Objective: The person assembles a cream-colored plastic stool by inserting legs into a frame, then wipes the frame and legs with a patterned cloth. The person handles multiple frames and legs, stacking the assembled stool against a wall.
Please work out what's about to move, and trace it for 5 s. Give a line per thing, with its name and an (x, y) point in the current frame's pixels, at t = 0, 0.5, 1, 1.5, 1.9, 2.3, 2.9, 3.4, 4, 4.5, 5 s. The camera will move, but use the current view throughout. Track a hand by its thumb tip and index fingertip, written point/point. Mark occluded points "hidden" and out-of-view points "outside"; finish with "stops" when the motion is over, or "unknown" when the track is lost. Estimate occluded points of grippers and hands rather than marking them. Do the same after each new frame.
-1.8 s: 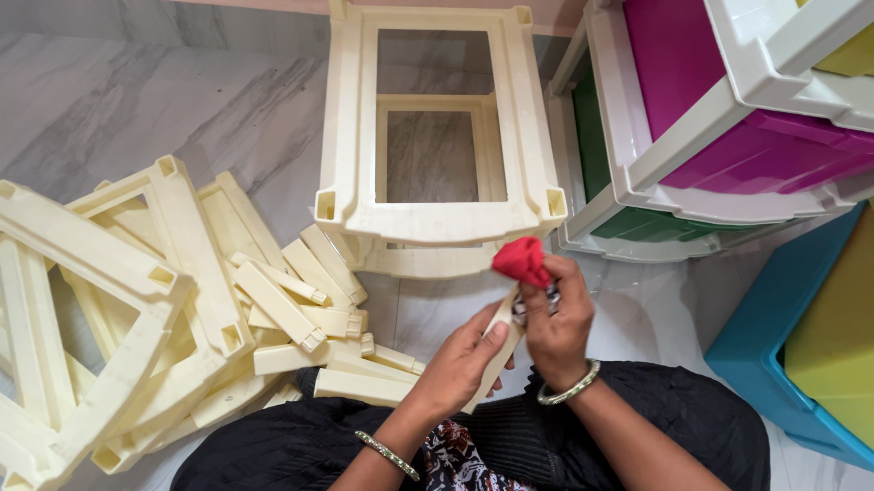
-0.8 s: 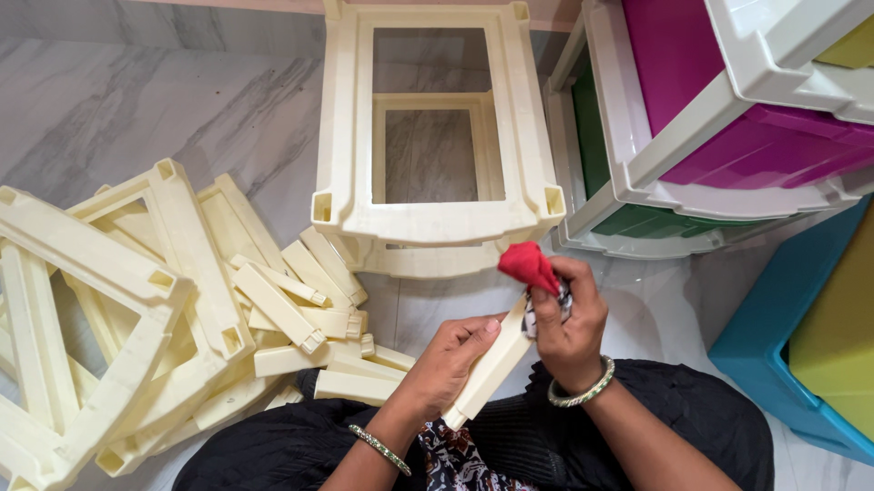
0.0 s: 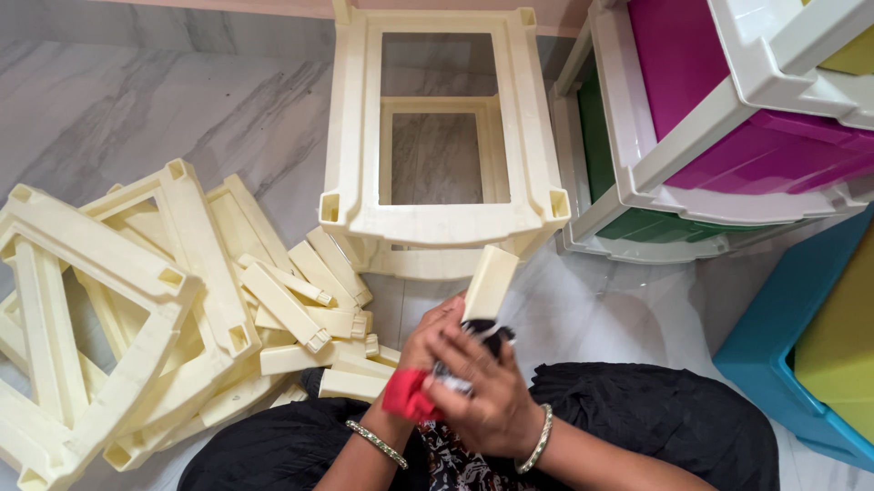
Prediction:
red, black and white patterned cloth: (434, 382) (525, 269) (454, 346) (456, 339) (457, 297) (451, 319) (513, 339) stops
cream plastic leg: (483, 303) (494, 365) (473, 288) (397, 296) (479, 321) (536, 358) (494, 277) outside outside outside outside
left hand: (457, 300)/(485, 298) (500, 322)/(522, 327) (449, 297)/(477, 282) (402, 303)/(416, 283) (510, 348)/(482, 315) (521, 355)/(503, 338) (472, 296)/(461, 268) (476, 279)/(448, 217) (474, 279)/(450, 219) (474, 278)/(454, 219) (476, 281)/(455, 226)
right hand: (439, 388)/(433, 375) (525, 282)/(536, 252) (450, 367)/(455, 339) (457, 353)/(468, 321) (486, 321)/(465, 321) (480, 335)/(468, 333) (468, 308)/(483, 255) (575, 6)/outside outside outside outside

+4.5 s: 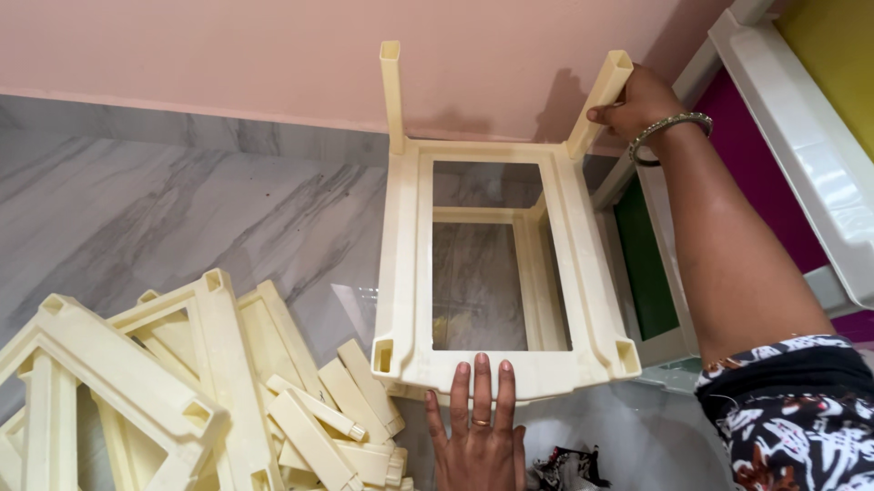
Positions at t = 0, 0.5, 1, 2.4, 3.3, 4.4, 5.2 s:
red, black and white patterned cloth: (567, 471) (567, 471) (567, 471) (522, 452) (518, 476) outside (695, 443)
cream plastic leg: (598, 105) (592, 103) (579, 129) hidden (586, 126) stops
cream plastic leg: (314, 443) (314, 443) (314, 443) (314, 443) (320, 469) (565, 463) outside
left hand: (523, 428)/(503, 365) (523, 426)/(503, 368) (523, 424)/(504, 360) (532, 470)/(521, 434) (335, 438)/(276, 428) (488, 478)/(545, 461) outside/(589, 469)
right hand: (587, 107)/(607, 75) (579, 72)/(591, 63) (566, 85)/(612, 16) (534, 477)/(524, 426) outside/(519, 460) outside (698, 460)/(689, 428)

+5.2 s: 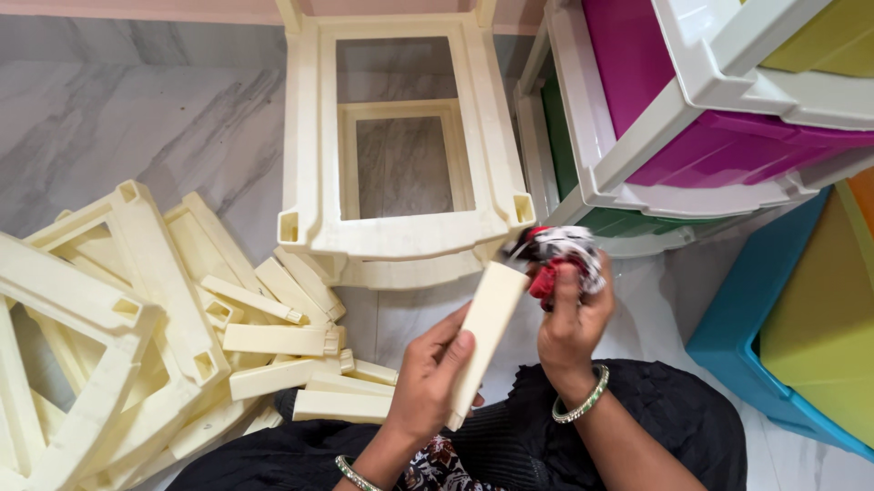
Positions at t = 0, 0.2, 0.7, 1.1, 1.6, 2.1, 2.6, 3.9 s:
red, black and white patterned cloth: (560, 262) (513, 326) (450, 349) (520, 308) (565, 270) (447, 333) (582, 261) (479, 346)
cream plastic leg: (481, 341) (447, 327) (485, 291) (471, 386) (464, 326) (473, 283) (489, 359) (409, 317)
left hand: (468, 332)/(480, 303) (429, 313)/(459, 294) (446, 332)/(475, 327) (477, 340)/(513, 352) (454, 320)/(476, 297) (398, 325)/(459, 312) (463, 335)/(500, 319) (399, 306)/(425, 296)
right hand: (557, 271)/(556, 251) (495, 366)/(508, 326) (445, 387)/(447, 363) (522, 300)/(517, 296) (545, 300)/(565, 264) (435, 381)/(436, 351) (571, 273)/(569, 256) (471, 340)/(478, 317)

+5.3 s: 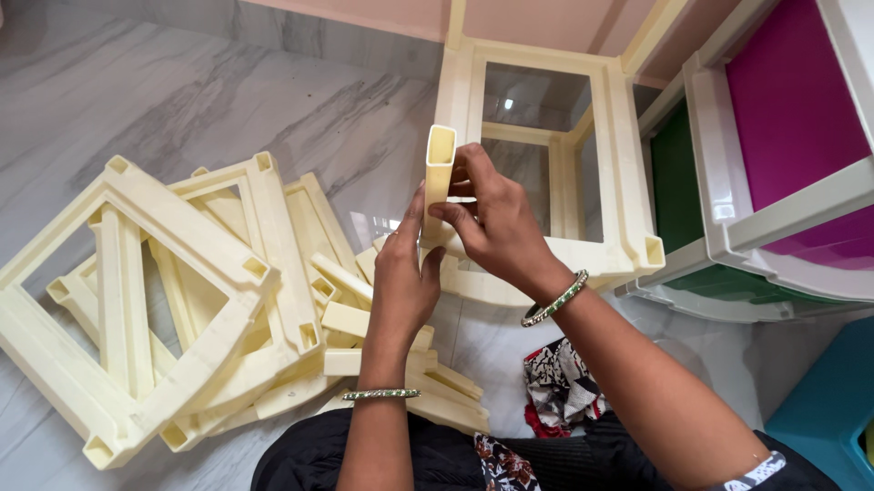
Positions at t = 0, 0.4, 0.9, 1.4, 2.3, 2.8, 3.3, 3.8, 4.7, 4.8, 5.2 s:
red, black and white patterned cloth: (563, 389) (563, 389) (563, 389) (572, 389) (554, 391) (550, 390) (562, 371) (581, 346) (612, 324) (628, 327) (585, 364)
cream plastic leg: (438, 184) (439, 189) (432, 226) (439, 180) stops
cream plastic leg: (358, 325) (358, 325) (358, 325) (358, 325) (358, 325) (357, 308) (453, 316) (609, 341) (552, 346) (557, 330) (570, 328)
left hand: (438, 252)/(422, 181) (448, 250)/(416, 186) (445, 250)/(413, 191) (517, 352)/(495, 341) (536, 354)/(538, 336) (403, 323)/(406, 308) (480, 351)/(480, 312) (562, 361)/(555, 327) (558, 374)/(560, 332) (573, 363)/(564, 321) (505, 324)/(576, 335)
right hand: (439, 204)/(446, 163) (462, 42)/(481, 27) (377, 112)/(393, 88) (574, 373)/(588, 348) (558, 359)/(551, 335) (561, 366)/(554, 341) (576, 336)/(564, 324) (580, 357)/(577, 322) (627, 296)/(609, 292) (649, 297)/(627, 292) (555, 390)/(533, 372)

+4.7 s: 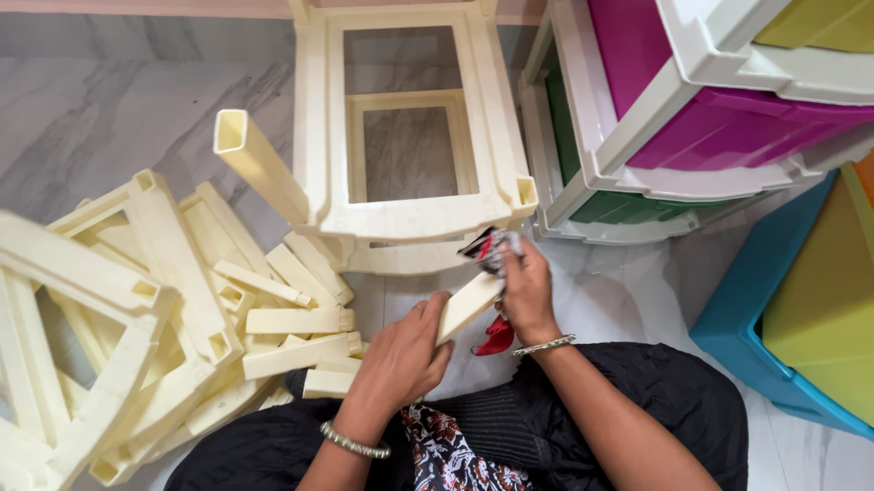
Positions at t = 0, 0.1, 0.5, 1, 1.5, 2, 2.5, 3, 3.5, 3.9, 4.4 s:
red, black and white patterned cloth: (494, 273) (509, 272) (453, 318) (489, 264) (455, 321) (485, 399) (474, 360) stops
cream plastic leg: (462, 307) (463, 290) (476, 285) (470, 336) (409, 268) (473, 294) (501, 288) (606, 192) (579, 140) (554, 150) (540, 171)
left hand: (450, 334)/(445, 292) (460, 319)/(450, 281) (384, 298)/(463, 291) (465, 320)/(490, 319) (407, 288)/(434, 256) (461, 308)/(461, 281) (463, 308)/(470, 271) (441, 278)/(412, 224) (439, 282)/(409, 224) stops
right hand: (505, 241)/(492, 242) (524, 238)/(507, 238) (432, 350)/(402, 339) (499, 275)/(490, 250) (469, 296)/(463, 277) (440, 331)/(432, 326) (471, 328)/(475, 272) (562, 202)/(593, 164) (544, 170)/(563, 152) (522, 174)/(569, 106) (500, 89)/(503, 67)

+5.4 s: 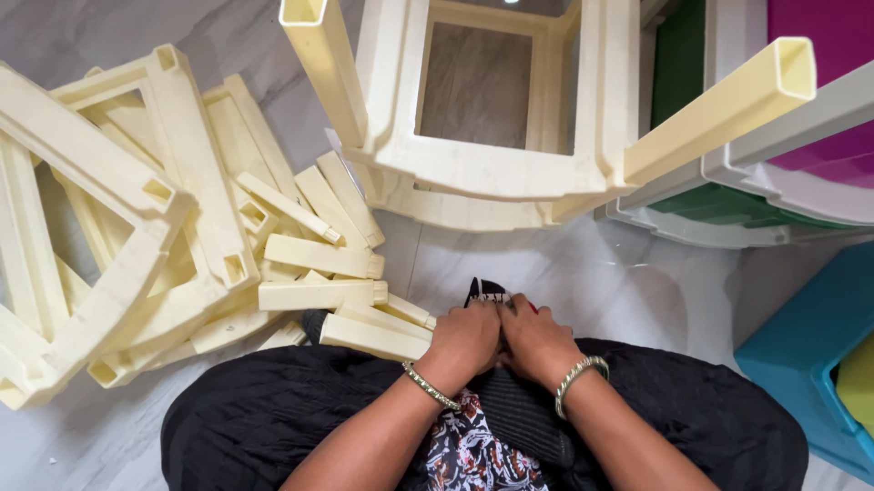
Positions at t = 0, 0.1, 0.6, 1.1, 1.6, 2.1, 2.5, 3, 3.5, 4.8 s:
red, black and white patterned cloth: (492, 297) (490, 296) (503, 298) (485, 322) (480, 323) (516, 314) (821, 413) (768, 347) outside outside
cream plastic rectangular frame: (34, 235) (34, 235) (34, 235) (21, 235) (53, 210) outside (770, 76) (531, 247) (573, 305) (561, 294)
left hand: (489, 338)/(484, 316) (493, 335)/(486, 312) (503, 306)/(500, 283) (158, 258)/(88, 245) (182, 259)/(134, 233) (232, 268)/(202, 218) (546, 396)/(586, 370) (407, 356)/(288, 239) (461, 357)/(443, 277) (474, 370)/(446, 269)
right hand: (504, 364)/(500, 309) (503, 351)/(496, 305) (507, 308)/(507, 280) (507, 324)/(503, 294) (502, 325)/(498, 295) (540, 301)/(529, 272) (814, 390)/(778, 306) (759, 317)/(727, 293) outside outside/(863, 53)

